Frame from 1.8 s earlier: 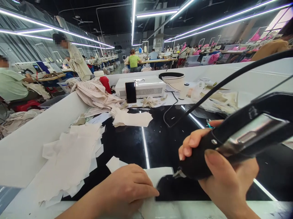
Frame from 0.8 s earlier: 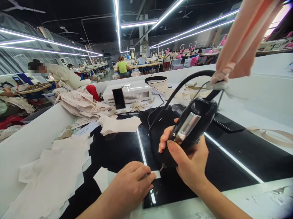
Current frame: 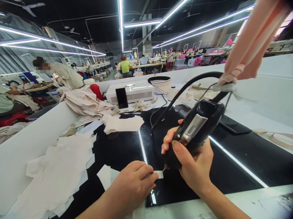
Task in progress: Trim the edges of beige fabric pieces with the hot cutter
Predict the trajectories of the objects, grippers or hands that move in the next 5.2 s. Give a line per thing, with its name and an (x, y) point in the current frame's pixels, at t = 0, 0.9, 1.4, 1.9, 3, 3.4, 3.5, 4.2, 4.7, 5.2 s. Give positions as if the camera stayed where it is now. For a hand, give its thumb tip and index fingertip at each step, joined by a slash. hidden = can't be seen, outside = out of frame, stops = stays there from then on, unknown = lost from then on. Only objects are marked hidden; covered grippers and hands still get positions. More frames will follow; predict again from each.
black handheld hot cutter: (196, 131) (200, 138) (201, 138) (200, 138) (194, 135) (193, 134) (196, 136) (197, 139) (199, 144) (200, 149)
beige fabric piece: (114, 176) (143, 198) (142, 199) (143, 200) (144, 202) (143, 202) (143, 200) (143, 200) (127, 175) (144, 188)
left hand: (156, 179)/(160, 176) (150, 182)/(154, 180) (147, 183)/(152, 180) (147, 183)/(152, 180) (149, 188)/(154, 181) (149, 186)/(153, 180) (148, 187)/(153, 179) (147, 185)/(152, 179) (144, 181)/(150, 175) (141, 185)/(148, 181)
right hand: (171, 138)/(179, 134) (172, 148)/(180, 143) (173, 145)/(183, 129) (172, 146)/(182, 130) (168, 144)/(178, 129) (168, 141)/(177, 129) (169, 144)/(177, 128) (170, 149)/(179, 132) unknown

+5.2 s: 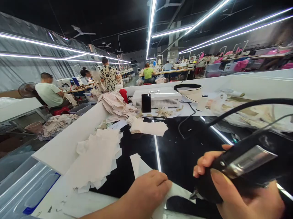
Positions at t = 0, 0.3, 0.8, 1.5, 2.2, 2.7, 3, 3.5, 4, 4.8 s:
black handheld hot cutter: (247, 165) (251, 168) (245, 167) (241, 163) (217, 150) (218, 150) (216, 150) (214, 150) (213, 150) (210, 155)
beige fabric piece: (166, 195) (149, 171) (148, 172) (148, 175) (149, 178) (149, 178) (149, 177) (149, 177) (149, 176) (155, 184)
left hand: (163, 190)/(170, 188) (157, 185)/(170, 189) (167, 192)/(170, 189) outside/(176, 194) outside/(180, 199) outside/(180, 199) outside/(179, 200) outside/(178, 200) outside/(178, 200) outside/(171, 197)
right hand: (203, 162)/(222, 149) (203, 165)/(222, 151) (194, 164)/(212, 162) (197, 163)/(209, 160) (183, 152)/(199, 150) (183, 154)/(197, 150) (183, 155)/(197, 148) (182, 153)/(196, 149) (181, 152)/(194, 146) (175, 159)/(194, 156)

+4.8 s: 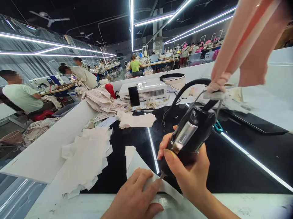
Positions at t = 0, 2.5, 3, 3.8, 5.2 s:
black handheld hot cutter: (188, 139) (206, 124) (213, 139) (211, 141) (203, 133)
beige fabric piece: (146, 173) (157, 162) (151, 162) stops
left hand: (165, 204)/(161, 181) (162, 167)/(150, 165) (154, 170)/(159, 176) (158, 178)/(168, 180) (151, 178)/(168, 181)
right hand: (159, 147)/(174, 142) (177, 135)/(189, 127) (180, 143)/(192, 133) (175, 146)/(187, 137) (173, 138)/(184, 127)

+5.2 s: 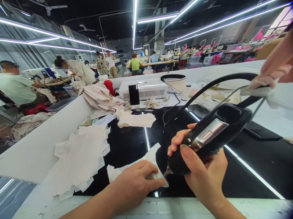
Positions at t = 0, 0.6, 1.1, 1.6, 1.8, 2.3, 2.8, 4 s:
black handheld hot cutter: (211, 137) (203, 132) (205, 137) (207, 141) (205, 142) (204, 136) (201, 132) (202, 141)
beige fabric piece: (147, 163) (148, 163) (145, 171) (155, 169) (155, 178) (156, 183) (156, 183) (152, 193)
left hand: (148, 179)/(165, 183) (147, 180)/(165, 184) (166, 195)/(168, 185) (165, 193)/(162, 180) (162, 193)/(161, 178) (158, 189)/(159, 179) (158, 189)/(160, 180) (154, 185)/(157, 180)
right hand: (177, 141)/(188, 130) (170, 137)/(184, 127) unknown

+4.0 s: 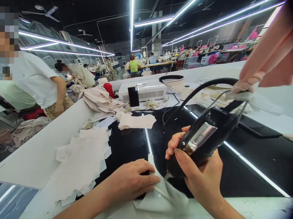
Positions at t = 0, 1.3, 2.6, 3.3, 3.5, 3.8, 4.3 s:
black handheld hot cutter: (202, 141) (189, 130) (210, 142) (205, 143) (199, 141) (218, 143) (214, 148)
beige fabric piece: (156, 196) (159, 196) (160, 196) (164, 205) (163, 204) (161, 197) (163, 197)
left hand: (157, 187)/(160, 182) (156, 187)/(162, 181) (158, 188)/(163, 186) (162, 193)/(169, 191) (162, 193)/(169, 191) (158, 186)/(163, 185) (168, 189)/(173, 184)
right hand: (170, 144)/(182, 143) (161, 135)/(174, 129) (177, 146)/(191, 138) (173, 147)/(188, 143) (172, 147)/(183, 138) (184, 147)/(194, 142) (182, 151)/(197, 142)

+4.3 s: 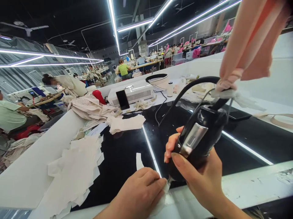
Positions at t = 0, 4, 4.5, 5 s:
black handheld hot cutter: (197, 140) (182, 109) stops
beige fabric piece: (159, 198) (119, 135) (128, 126) (129, 126)
left hand: (163, 188)/(168, 182) (115, 127)/(112, 132) (121, 127)/(119, 128) (124, 122)/(123, 120)

